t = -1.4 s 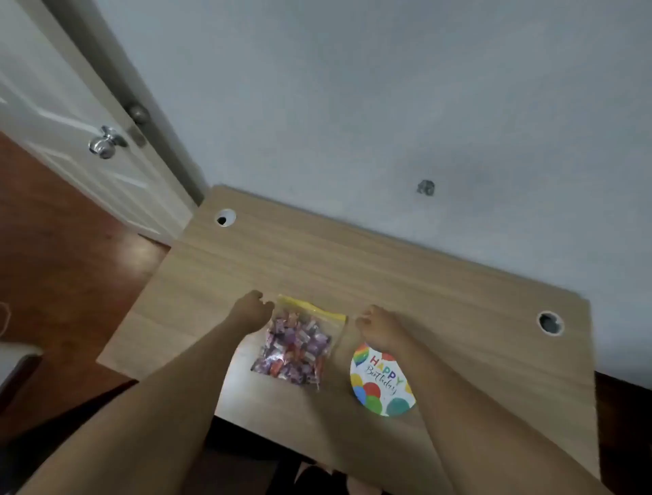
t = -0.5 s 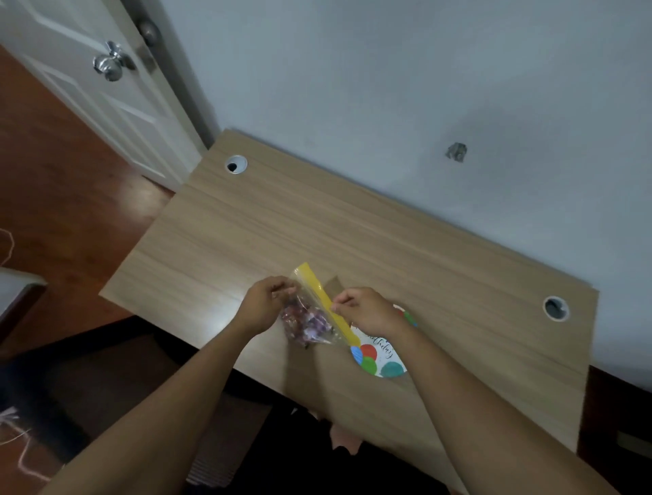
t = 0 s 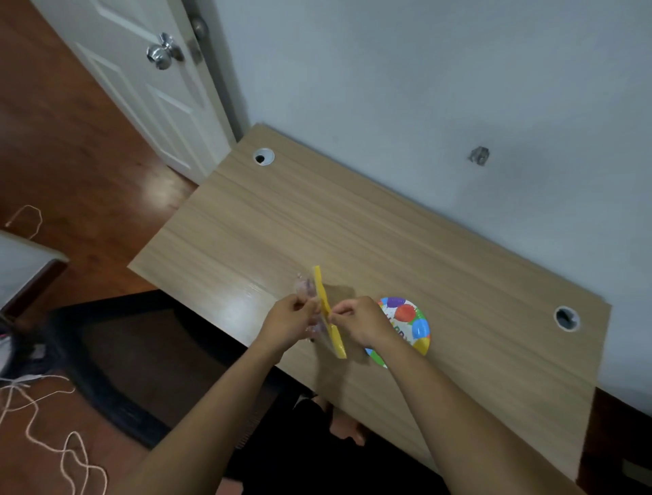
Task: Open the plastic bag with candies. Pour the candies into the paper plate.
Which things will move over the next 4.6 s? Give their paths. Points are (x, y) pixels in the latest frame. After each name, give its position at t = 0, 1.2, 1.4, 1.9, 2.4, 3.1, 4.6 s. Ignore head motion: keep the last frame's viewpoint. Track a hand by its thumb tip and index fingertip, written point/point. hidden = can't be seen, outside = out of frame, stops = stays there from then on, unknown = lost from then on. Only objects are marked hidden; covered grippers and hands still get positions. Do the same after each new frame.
clear zip bag with yellow seal: (322, 313) (336, 322) (334, 326) (336, 321) (391, 306) (398, 348) (377, 376)
left hand: (316, 298)/(318, 310) (308, 312)/(308, 316) (293, 306)/(290, 312) (279, 311)/(285, 315) (369, 304)/(384, 302) (394, 327)/(396, 322) (390, 344)/(370, 359)
right hand: (330, 318)/(329, 318) (362, 320)/(372, 324) (378, 319)/(383, 322) (361, 303)/(371, 306) (414, 268)/(412, 280) (447, 326)/(412, 322) (398, 352)/(396, 386)

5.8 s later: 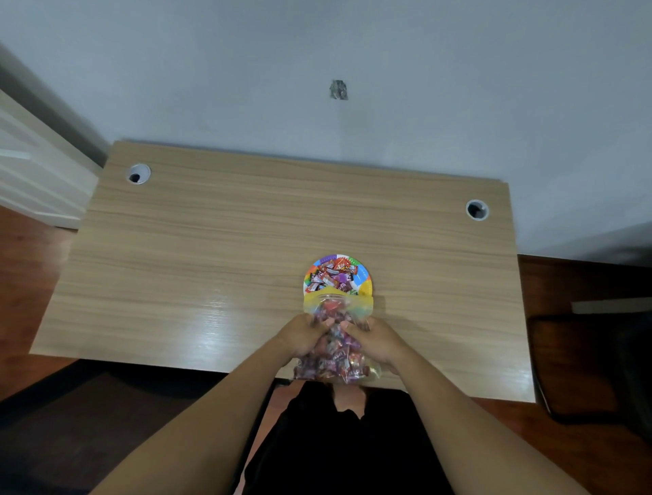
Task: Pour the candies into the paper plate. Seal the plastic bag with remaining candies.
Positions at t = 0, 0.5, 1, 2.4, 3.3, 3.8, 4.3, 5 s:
clear zip bag with yellow seal: (336, 340) (339, 337) (341, 335) (339, 321) (331, 247) (317, 245) (298, 245) (279, 242)
left hand: (334, 319)/(327, 338) (335, 316)/(331, 338) (339, 315)/(332, 337) (314, 285)/(327, 293) (286, 226)/(284, 231) (289, 228)/(285, 232) (285, 231)/(281, 227) (264, 224)/(258, 228)
right hand: (339, 323)/(347, 336) (345, 319)/(348, 329) (348, 319)/(353, 323) (342, 313)/(347, 317) (357, 253)/(357, 246) (320, 254)/(325, 221) (289, 231)/(295, 230) (266, 226)/(274, 226)

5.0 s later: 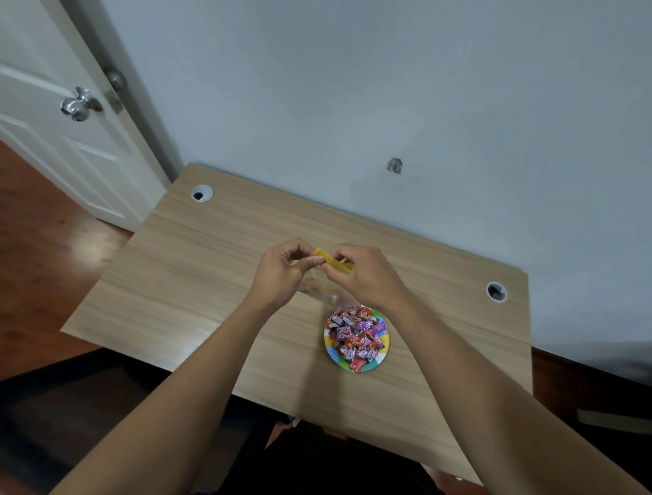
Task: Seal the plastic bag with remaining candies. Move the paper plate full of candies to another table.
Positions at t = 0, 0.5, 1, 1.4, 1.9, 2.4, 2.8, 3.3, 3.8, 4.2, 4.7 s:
clear zip bag with yellow seal: (326, 281) (320, 272) (306, 267) (299, 274) (290, 289) (279, 319) (278, 312) (282, 299) stops
left hand: (319, 262)/(315, 264) (301, 248)/(296, 250) (267, 240)/(266, 243) (256, 250)/(256, 251) (248, 264)/(248, 269) (240, 289)/(241, 294) (238, 277)/(243, 280) (289, 292)/(291, 292) (324, 317)/(323, 314) (324, 325)/(325, 322) (338, 324)/(339, 326)
right hand: (324, 265)/(328, 266) (327, 259)/(336, 261) (334, 264)/(344, 269) (335, 276)/(351, 282) (324, 293)/(342, 296) (316, 319)/(327, 323) (330, 311)/(327, 311) (389, 326)/(386, 330) (388, 352)/(384, 357) (382, 354)/(382, 353) (395, 361)/(393, 359)

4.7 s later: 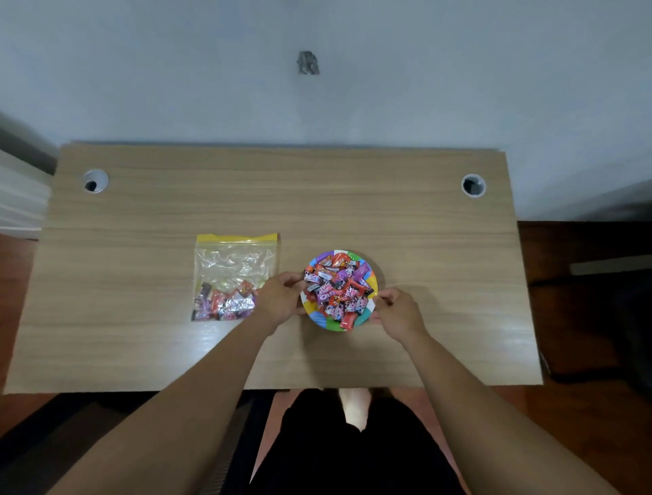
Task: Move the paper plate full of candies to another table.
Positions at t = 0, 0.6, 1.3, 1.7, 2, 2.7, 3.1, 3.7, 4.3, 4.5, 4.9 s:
colorful birthday paper plate: (339, 290) (434, 300) (627, 448) outside outside outside outside outside outside outside outside
left hand: (303, 285)/(305, 286) (392, 279)/(397, 286) (584, 405)/(573, 401) outside outside outside outside outside outside outside outside
right hand: (376, 302)/(373, 302) (473, 319)/(472, 322) outside outside outside outside outside outside outside outside outside

